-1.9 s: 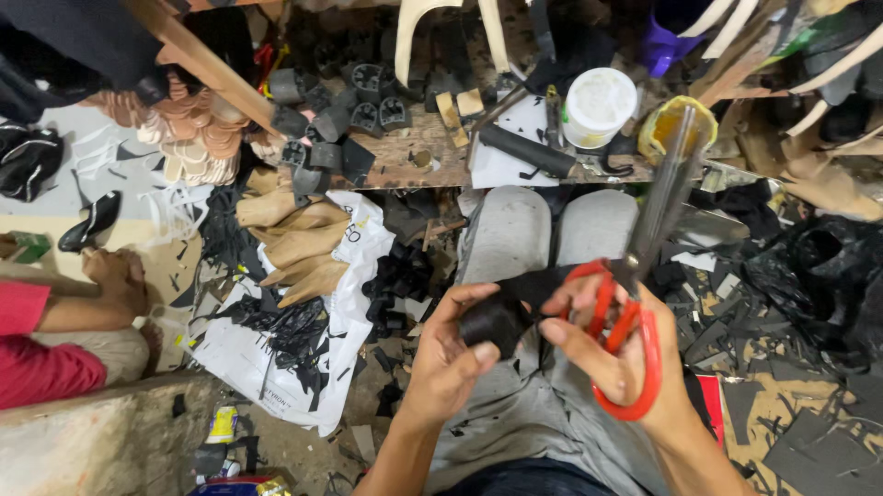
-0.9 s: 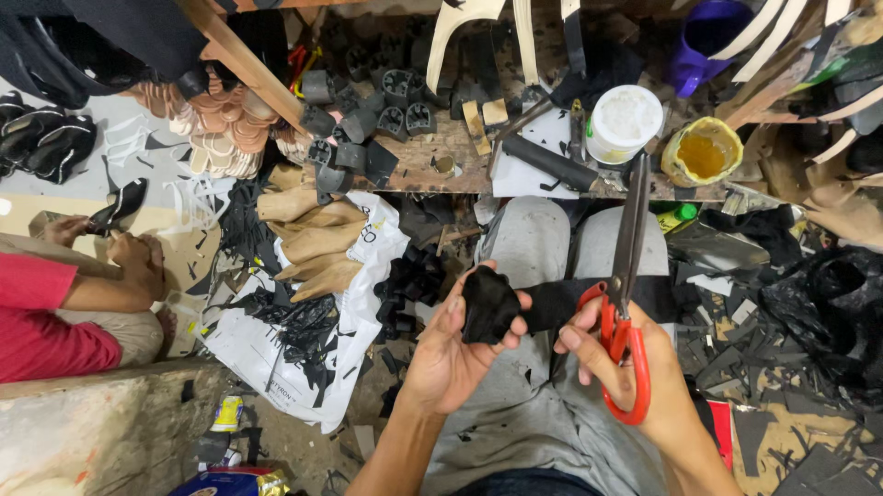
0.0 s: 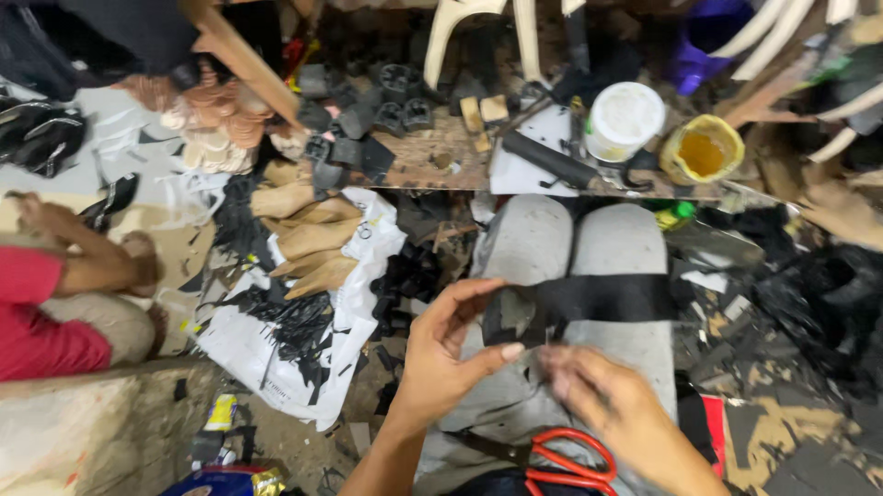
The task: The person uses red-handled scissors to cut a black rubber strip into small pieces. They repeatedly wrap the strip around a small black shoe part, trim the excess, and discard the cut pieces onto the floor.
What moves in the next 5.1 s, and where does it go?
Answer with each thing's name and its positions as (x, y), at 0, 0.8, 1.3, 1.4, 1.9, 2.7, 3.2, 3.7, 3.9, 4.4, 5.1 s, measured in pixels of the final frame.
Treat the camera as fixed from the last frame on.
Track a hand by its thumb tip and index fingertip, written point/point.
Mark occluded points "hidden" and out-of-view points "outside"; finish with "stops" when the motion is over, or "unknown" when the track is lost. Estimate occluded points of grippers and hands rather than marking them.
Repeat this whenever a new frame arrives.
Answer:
small black heel block: (513, 317) (542, 327) (503, 322) (517, 318) (550, 341) (550, 328) (554, 337) (549, 328) (542, 310) (554, 316) (489, 278)
left hand: (517, 351)/(500, 284) (559, 352)/(519, 306) (542, 335)/(498, 279) (536, 345)/(503, 276) (549, 370)/(536, 312) (543, 361)/(535, 296) (555, 376)/(550, 302) (561, 344)/(529, 309) (565, 331)/(519, 287) (520, 295)/(564, 290) (453, 276)/(492, 252)
right hand: (565, 388)/(552, 362) (576, 309)/(534, 291) (569, 308)/(531, 292) (557, 327)/(531, 292) (570, 321)/(545, 301) (581, 316)/(547, 299) (573, 317)/(545, 305) (580, 305)/(539, 290) (592, 314)/(550, 277) (525, 343)/(557, 269) (572, 462)/(561, 434)

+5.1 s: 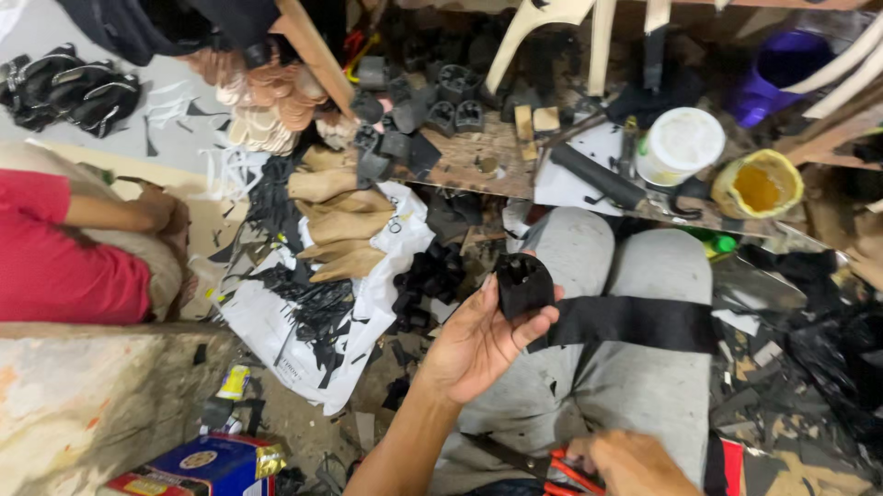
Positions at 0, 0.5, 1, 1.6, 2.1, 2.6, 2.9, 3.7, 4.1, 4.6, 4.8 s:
red-handled scissors: (544, 470) (628, 401) (600, 364) (593, 373) (556, 469) stops
small black heel block: (524, 287) (516, 298) (525, 313) (502, 300) (561, 343) (573, 340) (588, 325) (582, 316) (600, 282) (589, 285) (586, 277)
left hand: (488, 280)/(530, 261) (477, 288)/(523, 285) (499, 305)/(533, 293) (528, 324)/(492, 274) (548, 376)/(559, 320) (580, 366)/(561, 324) (599, 359)/(577, 299) (598, 349)/(590, 284) (612, 310)/(589, 255) (606, 316)/(589, 253) (597, 304)/(576, 246)
right hand: (578, 484)/(570, 454) (603, 410)/(623, 383) (570, 408)/(609, 362) (577, 411)/(600, 393) (614, 372)/(590, 327) (604, 333)/(571, 299) (619, 314)/(585, 289) (614, 293)/(577, 275) (635, 258)/(589, 247) (618, 264)/(582, 246) (624, 262)/(583, 244)

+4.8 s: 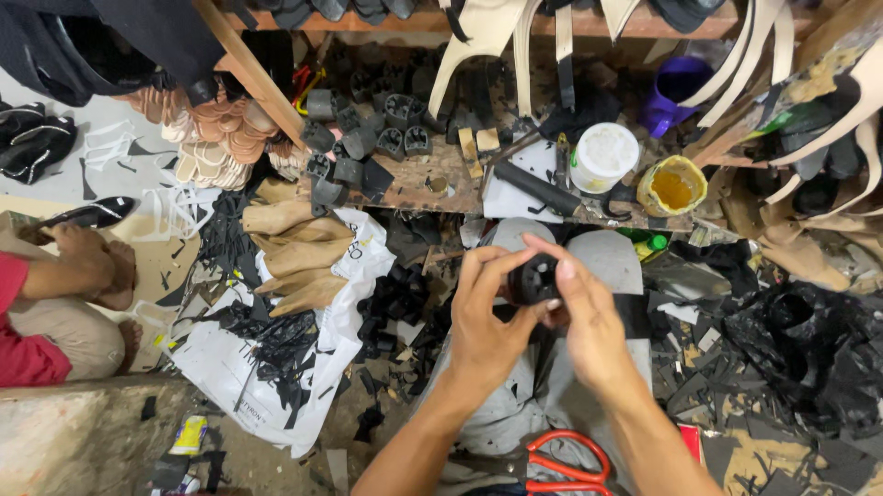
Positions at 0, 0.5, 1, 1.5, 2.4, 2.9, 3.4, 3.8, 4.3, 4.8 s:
small black heel block: (535, 280) (539, 287) (526, 276) (538, 297) (552, 288) (528, 296) (535, 312) (529, 314) (399, 283) hidden
black rubber strip: (629, 314) (629, 314) (629, 314) (629, 314) (629, 314) (629, 314) (629, 314) (629, 314) (629, 314) (554, 318)
left hand: (547, 303)/(523, 251) (551, 323)/(539, 258) (543, 296)/(519, 243) (552, 326)/(536, 275) (561, 302)/(533, 259) (528, 319)/(518, 253) (542, 334)/(530, 274) (540, 297)/(539, 287) (398, 279)/(381, 261) (520, 331)/(505, 309)
right hand: (567, 262)/(530, 250) (567, 266)/(533, 252) (557, 278)/(534, 246) (561, 284)/(533, 266) (583, 283)/(560, 260) (540, 310)/(539, 262) (555, 295)/(545, 286) (563, 299)/(551, 292) (571, 306)/(557, 286) (556, 323)/(557, 273)

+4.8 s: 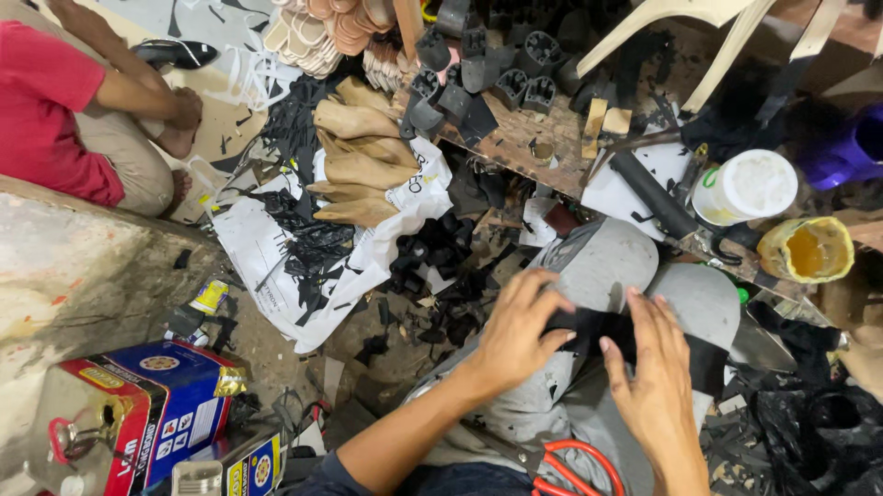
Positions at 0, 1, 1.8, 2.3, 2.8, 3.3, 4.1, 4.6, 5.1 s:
black rubber strip: (621, 342) (646, 344) (686, 325) (677, 325) (675, 324) (670, 325) (679, 334) (705, 342) (705, 331)
small black heel block: (539, 50) (528, 41) (624, 272) (617, 280) (613, 281) (611, 289) (610, 310) (617, 310) (630, 312)
left hand: (566, 333)/(561, 307) (556, 54)/outside (597, 267)/(610, 237) (597, 274)/(611, 244) (601, 275)/(614, 248) (608, 305)/(612, 254) (619, 333)/(612, 271) (623, 323)/(632, 282) (612, 309)/(632, 275)
right hand: (607, 341)/(632, 292) (642, 334)/(648, 330) (675, 310)/(676, 309) (661, 309)/(666, 310) (658, 310)/(664, 310) (650, 310)/(657, 310) (666, 354)/(666, 314) (679, 324)/(710, 316) (658, 309)/(676, 304)

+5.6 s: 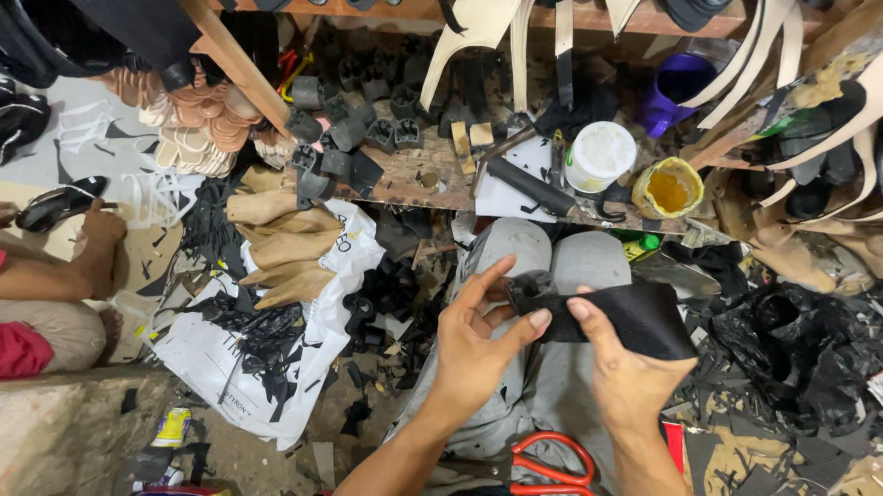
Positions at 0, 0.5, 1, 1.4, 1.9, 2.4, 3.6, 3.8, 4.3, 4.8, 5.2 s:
black rubber strip: (621, 314) (607, 293) (610, 303) (611, 301) (608, 291) (606, 307) (573, 281) (586, 284) (571, 286) (590, 302) (602, 313)
small black heel block: (531, 293) (538, 309) (535, 286) (523, 294) (536, 298) (514, 289) (516, 289) (517, 296) (509, 292) (522, 294) (523, 307)
left hand: (543, 320)/(514, 258) (531, 329)/(517, 259) (530, 309)/(516, 255) (531, 323)/(503, 253) (530, 325)/(520, 259) (540, 320)/(516, 255) (523, 295)/(518, 245) (526, 302)/(524, 252) (535, 305)/(518, 253) (538, 321)/(489, 245) (537, 341)/(491, 257)
right hand: (579, 298)/(590, 290) (577, 289)/(593, 280) (562, 294)/(575, 284) (579, 291)/(593, 278) (569, 286)/(583, 277) (550, 319)/(577, 296) (548, 300)/(561, 272) (556, 300)/(573, 279) (543, 304)/(551, 281) (552, 320)/(567, 297) (574, 311)/(590, 296)

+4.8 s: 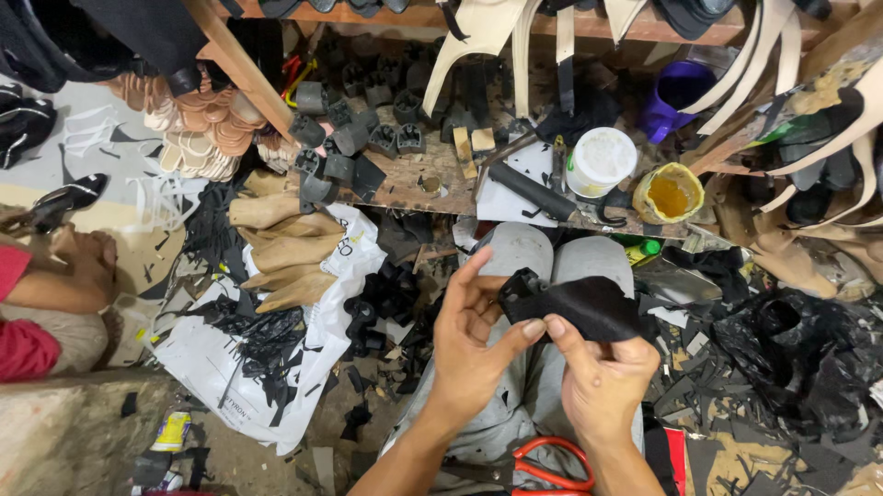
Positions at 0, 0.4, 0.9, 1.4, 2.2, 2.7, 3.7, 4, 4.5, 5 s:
red-handled scissors: (513, 475) (513, 475) (513, 475) (513, 475) (513, 475) (513, 475) (513, 475) (513, 475) (513, 475) (547, 479)
black rubber strip: (590, 306) (603, 317) (599, 310) (586, 304) (609, 308) (615, 303) (602, 292) (590, 288) (574, 290) (578, 311)
small black heel block: (523, 298) (524, 311) (522, 303) (513, 305) (534, 290) (543, 288) (528, 290) (525, 281) (518, 282) (503, 274)
left hand: (539, 325)/(490, 249) (537, 345)/(492, 261) (536, 328)/(500, 258) (538, 336)/(505, 258) (547, 299)/(524, 247) (553, 291)/(539, 244) (527, 287)/(539, 259) (531, 283)/(533, 247) (523, 287)/(528, 255) (494, 272)/(509, 250)
right hand: (553, 324)/(568, 301) (574, 315)/(591, 301) (565, 309)/(576, 297) (536, 310)/(547, 291) (562, 299)/(573, 284) (578, 290)/(587, 277) (574, 281)/(578, 272) (547, 291)/(555, 281) (559, 302)/(549, 309) (548, 492)/(545, 463)

